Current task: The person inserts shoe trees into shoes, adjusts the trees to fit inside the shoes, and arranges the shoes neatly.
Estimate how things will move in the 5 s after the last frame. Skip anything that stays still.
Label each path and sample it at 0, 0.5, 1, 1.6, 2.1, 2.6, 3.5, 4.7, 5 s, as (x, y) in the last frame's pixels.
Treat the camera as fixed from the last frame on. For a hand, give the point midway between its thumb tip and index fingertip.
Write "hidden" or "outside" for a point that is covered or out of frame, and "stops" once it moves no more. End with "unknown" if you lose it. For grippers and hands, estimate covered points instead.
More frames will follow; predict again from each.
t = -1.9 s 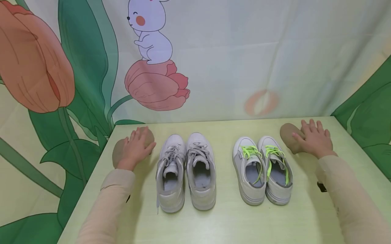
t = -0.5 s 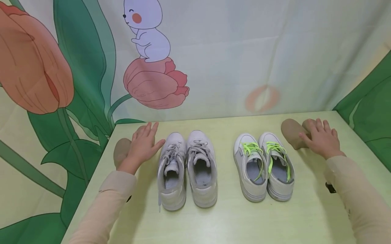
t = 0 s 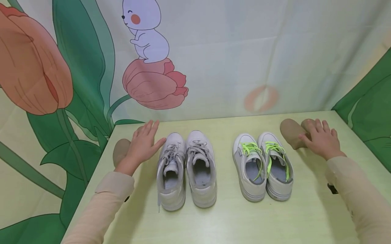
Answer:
left hand: (162, 129) (171, 131) unknown
right hand: (287, 127) (284, 128) (284, 130) (285, 132) (285, 133) (285, 134) (286, 133) (280, 134) (279, 135)

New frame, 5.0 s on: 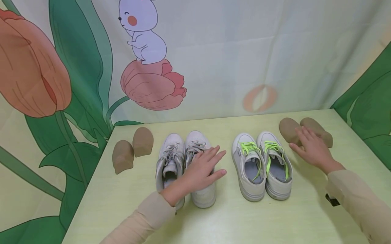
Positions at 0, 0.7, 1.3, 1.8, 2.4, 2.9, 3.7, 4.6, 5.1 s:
left hand: (218, 157) (226, 158) (235, 158) (238, 158) stops
right hand: (278, 135) (273, 137) (269, 139) (262, 142) (257, 147) (251, 149) (245, 149) stops

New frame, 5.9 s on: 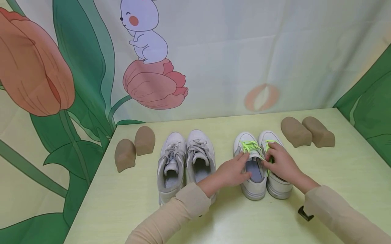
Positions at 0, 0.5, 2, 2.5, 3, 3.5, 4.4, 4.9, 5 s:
left hand: (240, 158) (240, 157) (241, 149) (246, 144) (249, 138) (251, 139) (245, 148) stops
right hand: (254, 158) (255, 160) (257, 168) (256, 160) (256, 160) (265, 150) (275, 141) (280, 134) (280, 133)

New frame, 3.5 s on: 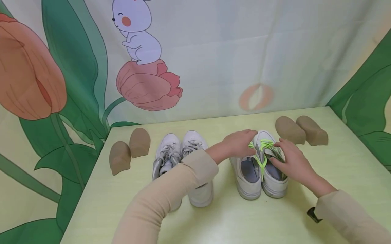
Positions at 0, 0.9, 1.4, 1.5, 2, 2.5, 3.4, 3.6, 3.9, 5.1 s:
left hand: (245, 139) (240, 147) (240, 150) (240, 150) (239, 154) (241, 150) (237, 154) stops
right hand: (260, 150) (269, 140) (274, 133) (274, 132) (275, 131) (277, 131) (276, 130) (276, 129) (276, 129) (273, 127)

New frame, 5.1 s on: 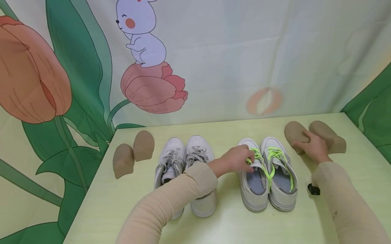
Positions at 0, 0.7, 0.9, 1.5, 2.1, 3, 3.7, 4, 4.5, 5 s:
brown foam shoe tree: (298, 136) (297, 137) (298, 136) (300, 133) (299, 133) (295, 141) (291, 153) (289, 159) (287, 168) (283, 179)
right hand: (283, 133) (283, 135) (285, 134) (287, 133) (286, 133) (284, 141) (280, 151) (279, 156) (277, 162) (273, 171)

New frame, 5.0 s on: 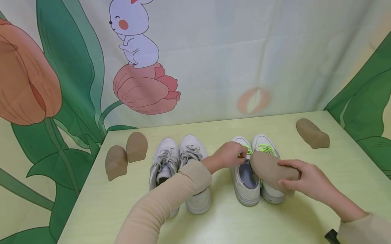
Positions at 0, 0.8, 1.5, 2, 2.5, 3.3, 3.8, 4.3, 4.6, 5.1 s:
brown foam shoe tree: (273, 172) (264, 183) (260, 181) (258, 179) (255, 177) (250, 175) stops
right hand: (264, 165) (256, 175) (251, 172) (250, 172) (247, 172) (242, 172) (242, 166) (243, 168) (241, 168) (239, 166)

